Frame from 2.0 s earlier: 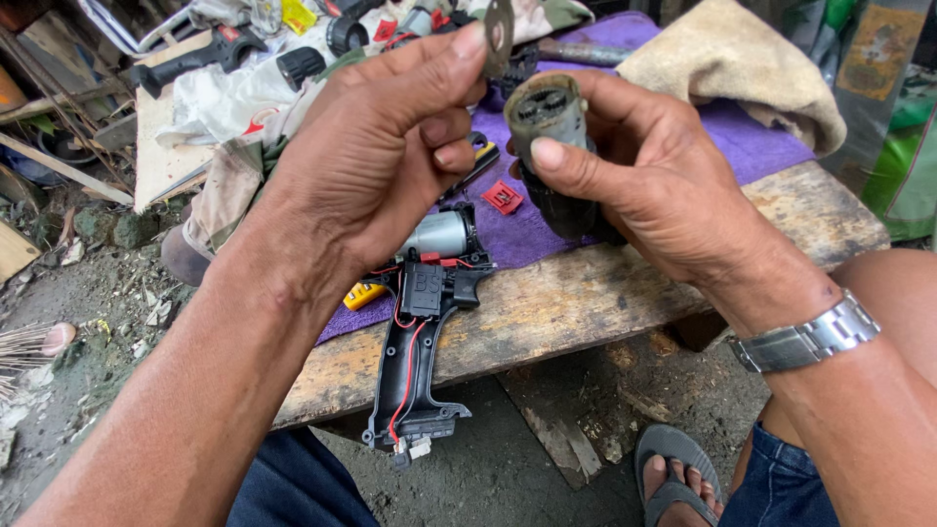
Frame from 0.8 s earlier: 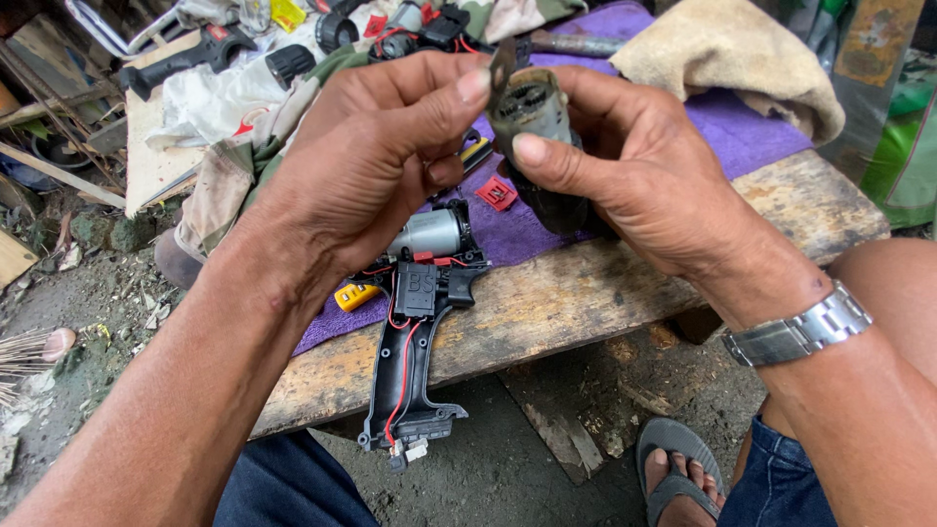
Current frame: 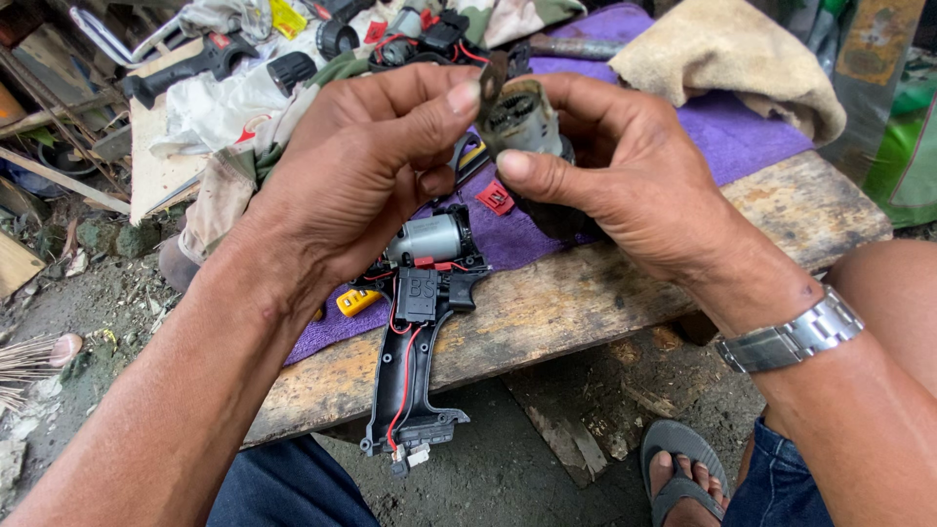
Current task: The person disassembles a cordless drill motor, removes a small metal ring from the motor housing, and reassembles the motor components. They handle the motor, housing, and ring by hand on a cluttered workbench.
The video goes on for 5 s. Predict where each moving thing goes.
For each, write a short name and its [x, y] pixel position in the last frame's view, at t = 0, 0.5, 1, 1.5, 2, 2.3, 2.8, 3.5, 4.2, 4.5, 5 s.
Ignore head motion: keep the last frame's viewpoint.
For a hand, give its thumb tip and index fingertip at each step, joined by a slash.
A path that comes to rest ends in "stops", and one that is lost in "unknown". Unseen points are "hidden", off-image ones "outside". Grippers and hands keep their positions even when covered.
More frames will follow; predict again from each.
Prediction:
thin metal ring washer: [490, 91] [519, 107] [527, 115] [531, 114] [534, 113] [536, 94] [522, 112] [530, 128] [538, 110] stops
left hand: [471, 92]/[481, 105] [505, 118]/[502, 105] [512, 132]/[503, 113] [512, 129]/[504, 116] [518, 126]/[511, 118] [546, 105]/[512, 112] [507, 136]/[491, 120] [512, 158]/[510, 129] [500, 125]/[516, 108] [505, 94]/[513, 68] [526, 116]/[511, 78]
right hand: [507, 176]/[499, 98] [508, 173]/[501, 96] [507, 178]/[501, 103] [510, 174]/[502, 96] [510, 177]/[498, 106] [512, 173]/[497, 93] [526, 179]/[494, 129] [518, 192]/[492, 142] [526, 175]/[498, 106] [529, 176]/[499, 103] [522, 183]/[495, 117]

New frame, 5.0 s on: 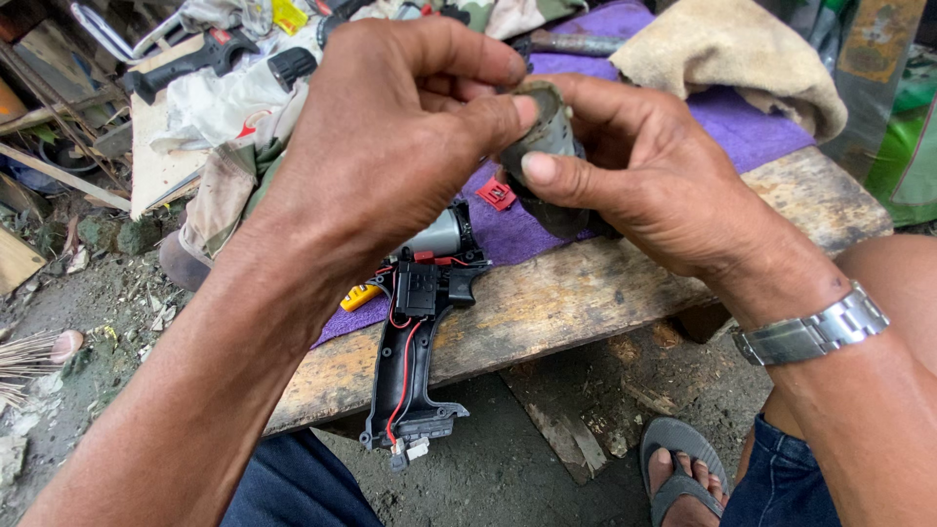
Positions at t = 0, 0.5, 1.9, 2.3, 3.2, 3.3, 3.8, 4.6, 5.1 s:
thin metal ring washer: [537, 105] [530, 110] [539, 118] [537, 112] [535, 111] [535, 111] [533, 106] [548, 109] [570, 100]
left hand: [530, 110]/[515, 72] [510, 87]/[524, 74] [508, 133]/[509, 123] [489, 122]/[501, 113] [480, 115]/[483, 124] [493, 110]/[482, 119] [517, 137]/[499, 113] [517, 148]/[511, 108] [553, 131]/[539, 114]
right hand: [526, 178]/[498, 111] [527, 174]/[501, 117] [524, 188]/[495, 114] [525, 183]/[500, 129] [518, 180]/[490, 107] [518, 180]/[492, 115] [520, 178]/[489, 113] [530, 171]/[503, 123] [560, 157]/[507, 108]

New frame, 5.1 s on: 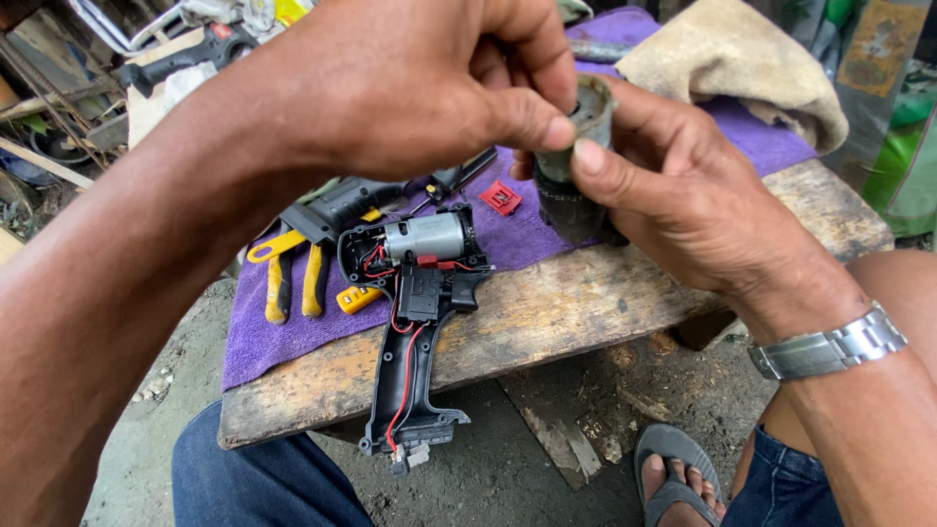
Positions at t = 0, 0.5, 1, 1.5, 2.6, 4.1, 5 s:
thin metal ring washer: [586, 104] [598, 94] [589, 91] [566, 103] [549, 126] [554, 127] [579, 104]
left hand: [568, 134]/[553, 116] [587, 121]/[572, 94] [558, 75]/[549, 55] [523, 111]/[514, 97] [488, 167]/[525, 127] [520, 150]/[514, 99] [404, 181]/[409, 173]
right hand: [578, 161]/[520, 109] [589, 146]/[539, 123] [603, 137]/[545, 96] [558, 161]/[537, 87] [544, 192]/[528, 105] [553, 200]/[521, 121] [567, 169]/[547, 109]

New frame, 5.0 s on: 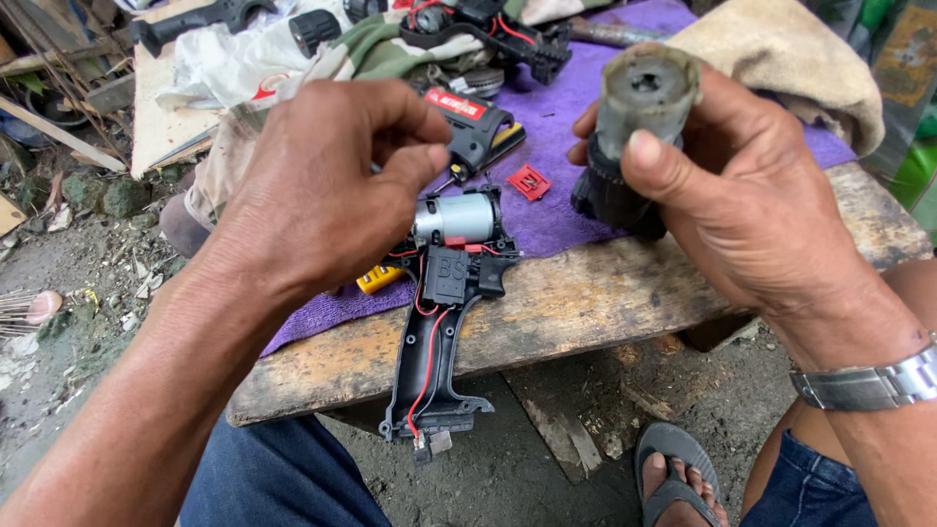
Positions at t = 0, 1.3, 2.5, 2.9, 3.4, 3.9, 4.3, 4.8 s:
thin metal ring washer: [647, 82] [567, 82] hidden hidden hidden hidden hidden hidden
grey drill gearbox with black chuck: [632, 146] [610, 148] [565, 210] [573, 209] [601, 207] [593, 210] [581, 208] [577, 210]
left hand: [443, 152]/[446, 144] [467, 220]/[442, 207] [483, 251]/[443, 212] [477, 250]/[453, 216] [470, 235]/[461, 195] [467, 239]/[467, 205] [467, 241]/[474, 214] [465, 232]/[465, 215]
right hand: [629, 151]/[606, 86] [571, 144]/[545, 127] [521, 167]/[501, 192] [538, 163]/[518, 189] [546, 196]/[545, 205] [533, 251]/[542, 209] [535, 261]/[519, 200] [536, 267]/[510, 215]

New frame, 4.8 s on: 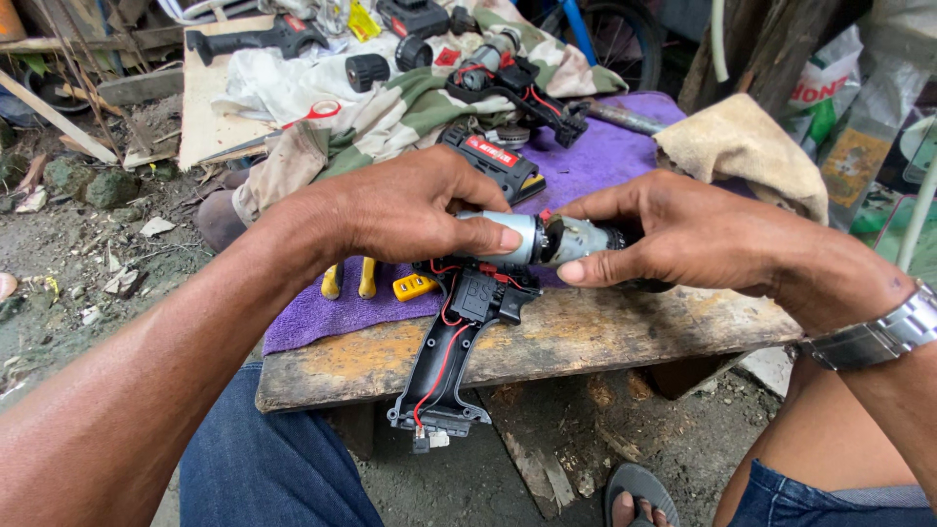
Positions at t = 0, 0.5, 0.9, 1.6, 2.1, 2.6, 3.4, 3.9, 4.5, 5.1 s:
grey drill gearbox with black chuck: [600, 246] [596, 244] [592, 244] [590, 245] [587, 240] [585, 237] [588, 231] [590, 233] [587, 229] [581, 230]
silver cylindrical drill motor: [498, 237] [500, 238] [499, 239] [497, 238] [497, 232] [493, 229] [482, 222] [485, 223] [491, 226] [490, 231]
left hand: [512, 250]/[503, 240] [516, 247]/[504, 237] [517, 248]/[505, 233] [514, 249]/[505, 232] [512, 245]/[511, 220] [510, 234]/[509, 222] [501, 225]/[511, 219] [502, 223]/[512, 221] [508, 225]/[510, 225] [503, 232]/[501, 233]
right hand: [566, 287]/[538, 246] [564, 287]/[541, 242] [558, 290]/[539, 242] [555, 289]/[540, 237] [552, 283]/[544, 238] [557, 281]/[528, 229] [562, 271]/[534, 233] [564, 273]/[523, 237] [561, 272]/[531, 240] [543, 276]/[535, 227]

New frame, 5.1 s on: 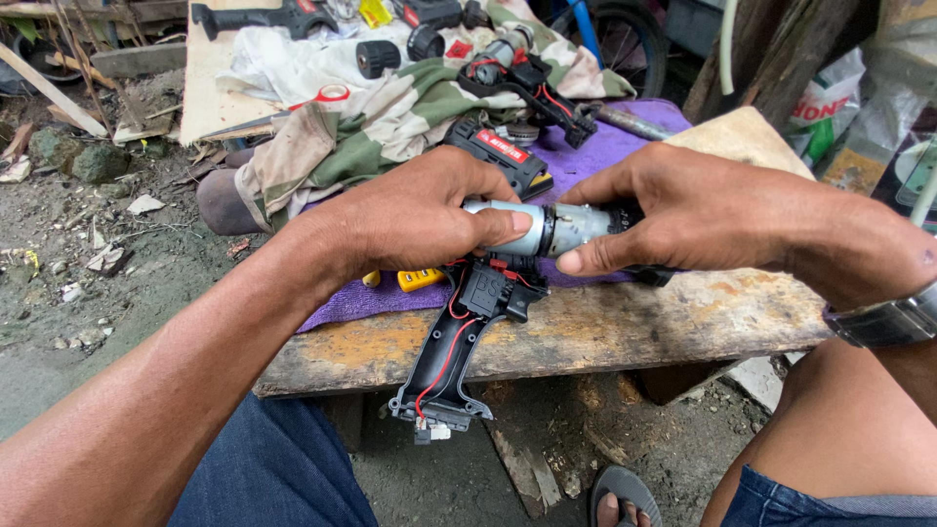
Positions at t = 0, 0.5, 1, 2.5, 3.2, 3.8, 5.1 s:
grey drill gearbox with black chuck: [597, 231] [597, 230] [596, 230] [617, 232] [610, 233] [606, 232] [602, 240]
silver cylindrical drill motor: [507, 227] [503, 226] [493, 209] [492, 210] [502, 213] [510, 223] [511, 231]
left hand: [522, 228]/[516, 230] [520, 226]/[516, 228] [504, 210]/[518, 207] [500, 215]/[521, 207] [518, 217]/[531, 219] [531, 219]/[525, 228] [526, 235]/[522, 232]
right hand: [559, 275]/[549, 226] [555, 277]/[546, 233] [563, 270]/[538, 233] [598, 261]/[563, 222] [585, 263]/[548, 224] [577, 270]/[551, 235] [566, 283]/[550, 240]

